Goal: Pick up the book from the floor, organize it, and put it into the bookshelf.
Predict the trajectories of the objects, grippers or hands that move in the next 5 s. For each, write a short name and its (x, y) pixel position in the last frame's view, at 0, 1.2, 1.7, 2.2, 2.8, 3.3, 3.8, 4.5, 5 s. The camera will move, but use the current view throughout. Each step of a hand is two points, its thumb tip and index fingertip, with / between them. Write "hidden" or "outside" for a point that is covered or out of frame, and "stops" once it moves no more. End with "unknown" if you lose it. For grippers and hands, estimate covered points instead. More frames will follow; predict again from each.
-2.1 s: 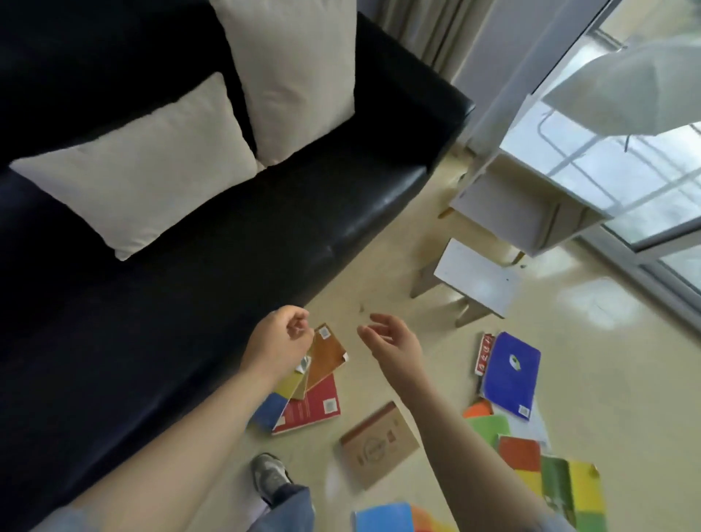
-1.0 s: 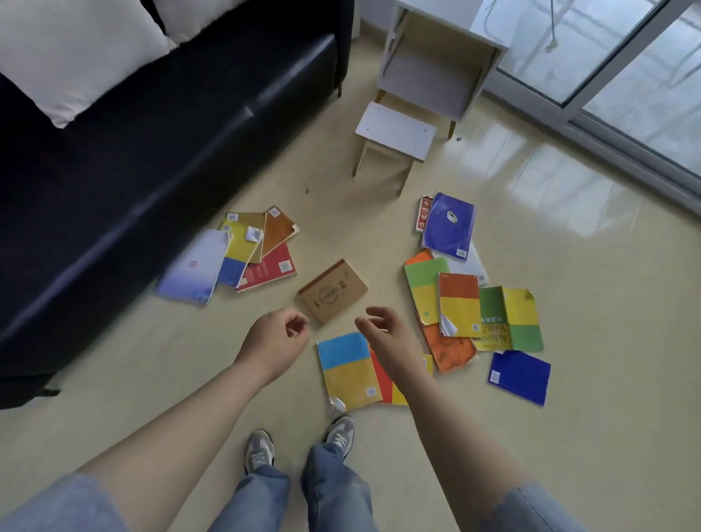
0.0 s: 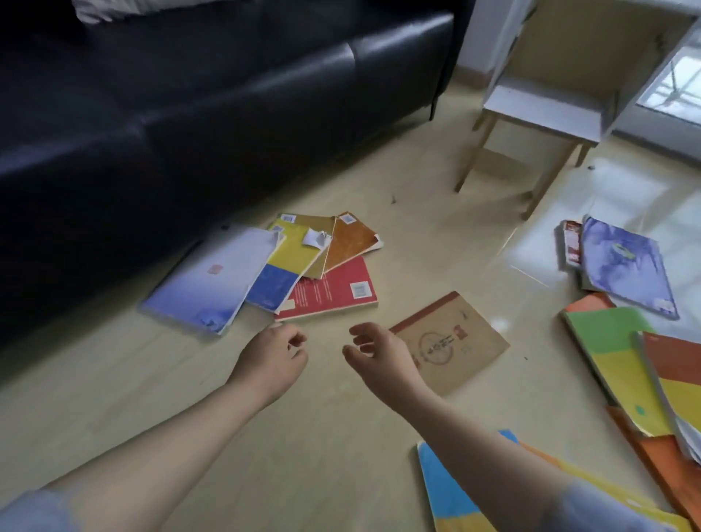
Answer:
pale blue physics textbook: (212, 277) (215, 274) (213, 272) (273, 318) (308, 355) (311, 357) (420, 336) (498, 398) (466, 410)
left hand: (303, 344)/(307, 336) (250, 326)/(234, 313) (216, 316)/(223, 311) (260, 394)/(267, 392) (262, 359)/(249, 342) (281, 333)/(267, 346) (342, 356)/(333, 351) (477, 390)/(476, 402) (458, 417)/(457, 390)
right hand: (344, 347)/(349, 330) (297, 333)/(301, 315) (304, 336)/(307, 320) (319, 353)/(322, 328) (325, 414)/(305, 368) (319, 399)/(328, 356) (461, 306)/(429, 332) (530, 462)/(538, 443) (608, 528)/outside

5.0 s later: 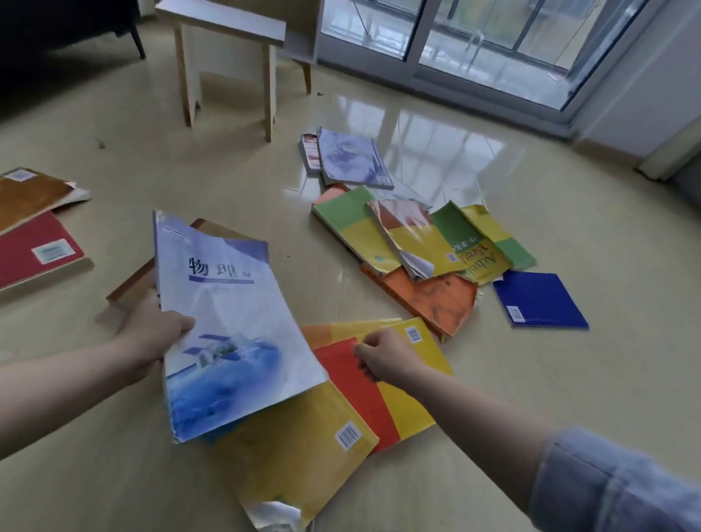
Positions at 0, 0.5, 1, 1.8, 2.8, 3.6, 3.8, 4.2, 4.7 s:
pale blue physics textbook: (230, 324) (232, 320) (290, 254) (323, 227) (351, 228) (345, 240) (343, 247) (342, 275) hidden
dark blue and white math textbook: (353, 158) (353, 158) (353, 158) (353, 158) (343, 165) (352, 123) (341, 146) (326, 244) (315, 282)
left hand: (190, 324)/(186, 299) (190, 313)/(190, 280) (254, 241)/(251, 218) (290, 217)/(284, 202) (330, 229)/(319, 217) (326, 240)/(316, 231) (324, 249)/(308, 242) (301, 239)/(311, 246) (292, 243)/(296, 256)
right hand: (357, 346)/(360, 365) (361, 353)/(359, 349) (409, 276)/(403, 278) (413, 217)/(414, 215) (375, 170)/(388, 175) (396, 134)/(391, 116) (406, 146)/(391, 136) (379, 251)/(364, 246) (370, 231)/(380, 243)

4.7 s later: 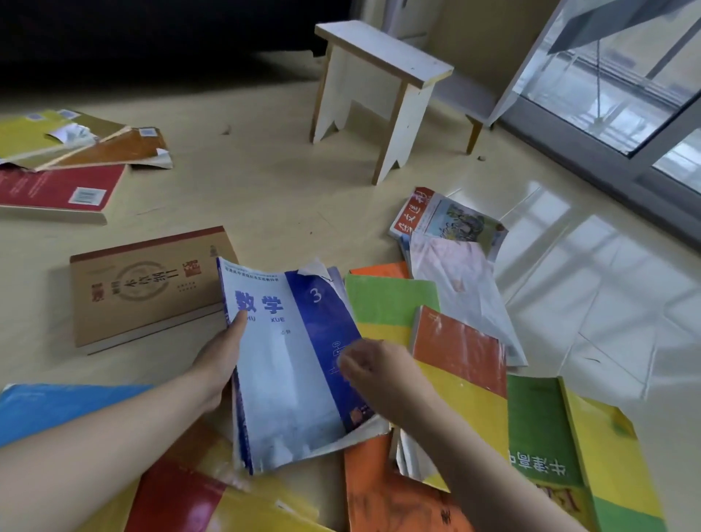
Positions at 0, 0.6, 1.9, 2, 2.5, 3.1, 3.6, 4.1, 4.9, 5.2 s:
pale blue physics textbook: hidden hidden hidden hidden hidden (256, 430) (240, 432) (219, 440) hidden hidden
dark blue and white math textbook: (298, 360) (295, 364) (311, 349) (312, 348) (294, 359) (262, 366) (214, 318) (205, 298) (239, 185) (142, 199)
pink physics textbook: (462, 291) (464, 286) (469, 187) (429, 235) (322, 266) (248, 347) (269, 346) (269, 345) (274, 279) (255, 270)
left hand: (245, 306)/(261, 321) (252, 324)/(253, 338) (262, 319)/(269, 320) (262, 320)/(271, 321) (235, 334)/(250, 337) (232, 332)/(245, 330) (209, 302)/(247, 323) (217, 298)/(235, 321) (226, 274)/(227, 271) (194, 264)/(187, 263)
right hand: (343, 355)/(348, 381) (467, 316)/(477, 311) (507, 238)/(508, 232) (436, 280)/(430, 275) (371, 298)/(353, 278) (291, 349)/(282, 343) (254, 373)/(261, 382) (316, 361)/(345, 318) (345, 267)/(331, 270) (332, 269)/(336, 261)

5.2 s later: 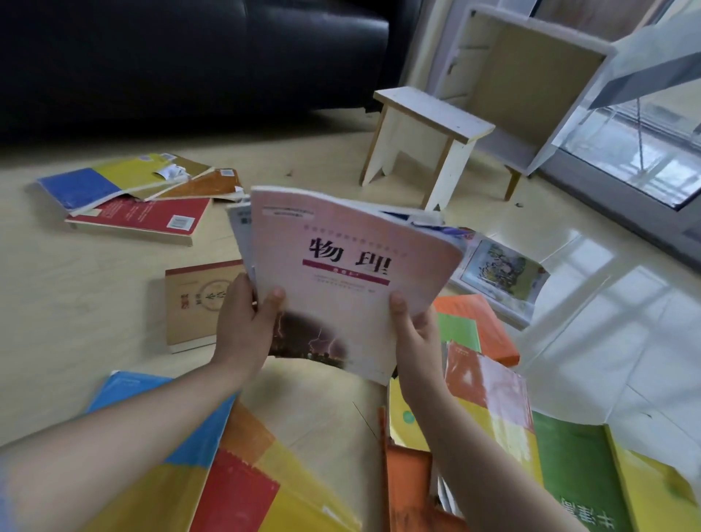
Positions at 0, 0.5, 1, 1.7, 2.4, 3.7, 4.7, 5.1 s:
pink physics textbook: (342, 287) (333, 317) (346, 325) (354, 278) hidden hidden hidden hidden
left hand: (281, 282)/(272, 281) (270, 290)/(273, 270) (288, 306)/(292, 294) (301, 249)/(297, 253) unknown
right hand: (393, 294)/(393, 289) (395, 298)/(400, 294) (388, 323)/(404, 305) (403, 282)/(409, 272) unknown

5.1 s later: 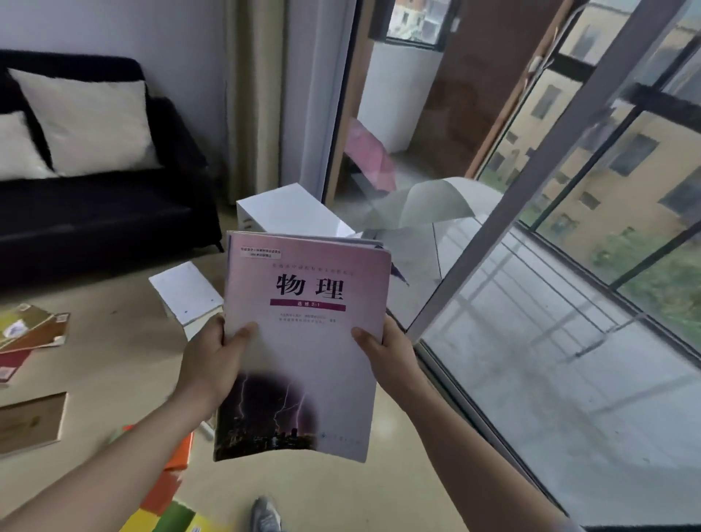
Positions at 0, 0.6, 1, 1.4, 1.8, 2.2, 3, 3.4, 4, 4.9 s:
pink physics textbook: (303, 346) (255, 214) (247, 206) (237, 254) (245, 270) (250, 268) (250, 243) (254, 240) (257, 237) (257, 229)
left hand: (251, 318)/(250, 322) (218, 232)/(216, 243) (218, 230)/(215, 241) (216, 265)/(214, 275) (228, 269)/(226, 271) (236, 263)/(235, 265) (239, 244)/(237, 244) (242, 250)/(241, 245) (243, 246)/(243, 241) (246, 238)/(246, 232)
right hand: (354, 327)/(353, 316) (286, 234)/(283, 233) (265, 224)/(266, 226) (251, 257)/(252, 260) (254, 258)/(257, 258) (262, 255)/(266, 255) (266, 236)/(271, 234) (270, 234)/(276, 232) (262, 256)/(280, 253) (253, 250)/(269, 242)

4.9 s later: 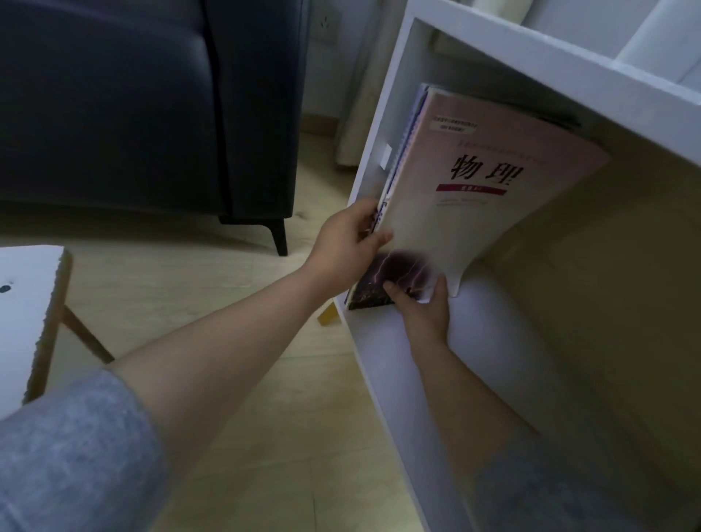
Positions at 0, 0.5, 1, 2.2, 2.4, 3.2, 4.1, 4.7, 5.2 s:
pink physics textbook: (455, 203) (454, 197) (457, 197) (455, 197) (468, 203) (469, 368) hidden hidden hidden
left hand: (387, 229)/(394, 207) (379, 243)/(374, 242) (375, 245)/(378, 246) (372, 247)/(354, 231) (367, 276)/(350, 257) outside unknown
right hand: (385, 284)/(439, 270) (386, 278)/(438, 264) (395, 275)/(440, 267) (396, 289)/(436, 279) (400, 320)/(427, 312) outside unknown

